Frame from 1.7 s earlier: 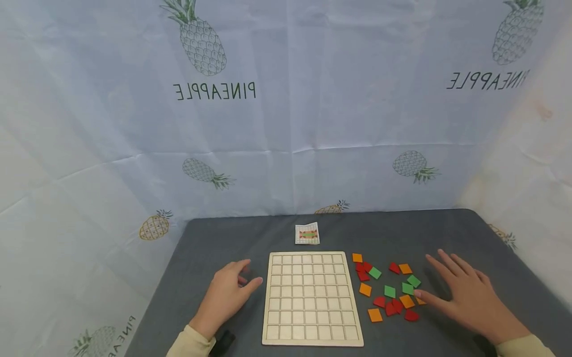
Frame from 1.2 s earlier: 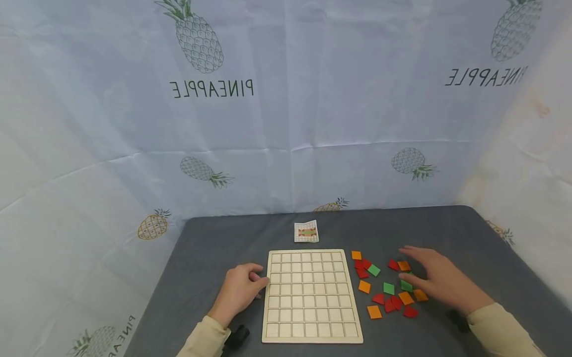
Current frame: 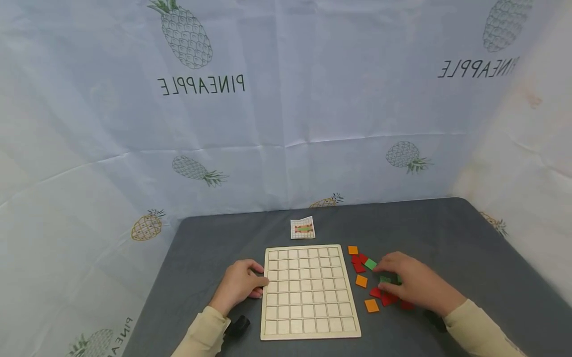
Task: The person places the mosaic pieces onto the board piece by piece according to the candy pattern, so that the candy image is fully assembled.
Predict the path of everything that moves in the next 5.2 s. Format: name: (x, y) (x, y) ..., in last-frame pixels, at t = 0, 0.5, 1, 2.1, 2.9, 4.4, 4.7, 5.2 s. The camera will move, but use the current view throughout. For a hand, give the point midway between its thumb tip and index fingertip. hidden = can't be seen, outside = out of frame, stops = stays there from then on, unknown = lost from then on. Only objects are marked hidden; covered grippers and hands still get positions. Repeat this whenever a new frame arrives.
red quarter-circle tile: (375, 293) (375, 292) (374, 291) (339, 271) stops
orange square tile: (400, 258) (400, 258) (400, 258) (400, 258) (400, 258) (399, 259) (400, 258) (386, 259)
right hand: (378, 286) (377, 301) (376, 300) (340, 278) (340, 278) (401, 263) (403, 264) (389, 266)

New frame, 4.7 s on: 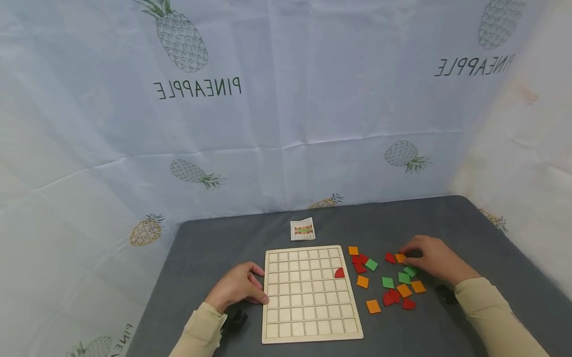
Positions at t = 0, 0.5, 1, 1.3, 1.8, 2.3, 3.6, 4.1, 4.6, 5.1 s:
orange square tile: (400, 258) (386, 259) (347, 278) (342, 283) stops
right hand: (404, 264) (390, 266) (350, 284) (344, 289) (344, 291) (344, 291) (394, 295) (412, 306) (412, 313) (412, 315)

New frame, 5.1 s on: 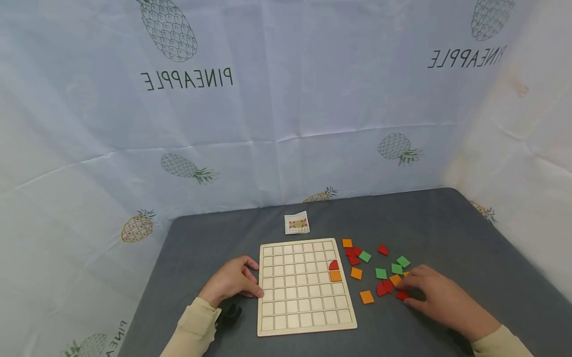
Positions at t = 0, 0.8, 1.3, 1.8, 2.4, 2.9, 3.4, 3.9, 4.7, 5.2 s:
red quarter-circle tile: (402, 296) (402, 297) (355, 280) (338, 285) stops
right hand: (404, 304) (403, 307) (357, 290) (342, 295) (341, 295) (342, 295) (343, 291) (362, 269) (350, 257) (347, 254)

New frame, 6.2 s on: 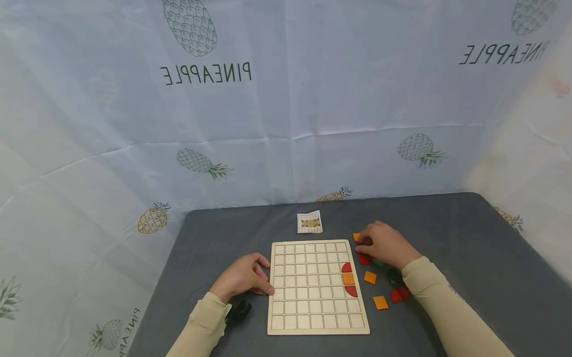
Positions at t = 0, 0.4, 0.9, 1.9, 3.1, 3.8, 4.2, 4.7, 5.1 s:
red quarter-circle tile: (361, 244) (362, 245) (347, 253) (333, 266) stops
green square tile: (421, 268) (421, 268) (421, 268) (421, 268) hidden (419, 267) (420, 267) (418, 261) (373, 264)
right hand: (359, 253) (361, 255) (348, 260) (334, 273) (401, 268) (425, 278) (426, 276) (423, 271) (377, 273)

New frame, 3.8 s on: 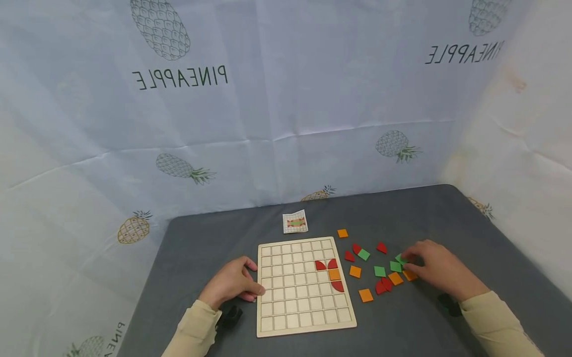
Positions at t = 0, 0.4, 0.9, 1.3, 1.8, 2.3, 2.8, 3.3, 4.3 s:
green square tile: (400, 259) (401, 258) (399, 253) (357, 259) (325, 271) (322, 275) stops
right hand: (406, 269) (407, 266) (404, 262) (361, 268) (328, 277) (326, 282) (325, 282) (326, 282) (375, 275)

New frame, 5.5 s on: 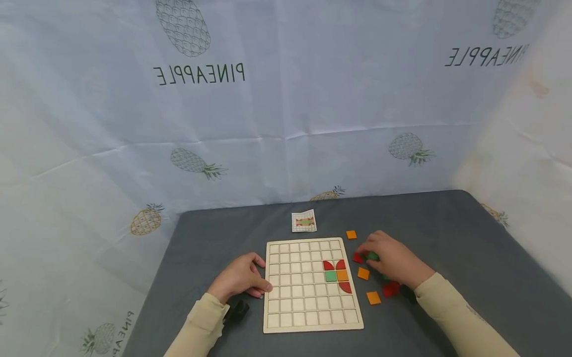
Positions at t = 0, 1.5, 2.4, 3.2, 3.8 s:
red quarter-circle tile: (357, 258) (338, 281) (332, 288) stops
right hand: (364, 264) (339, 288) (334, 294) (334, 291) (387, 273)

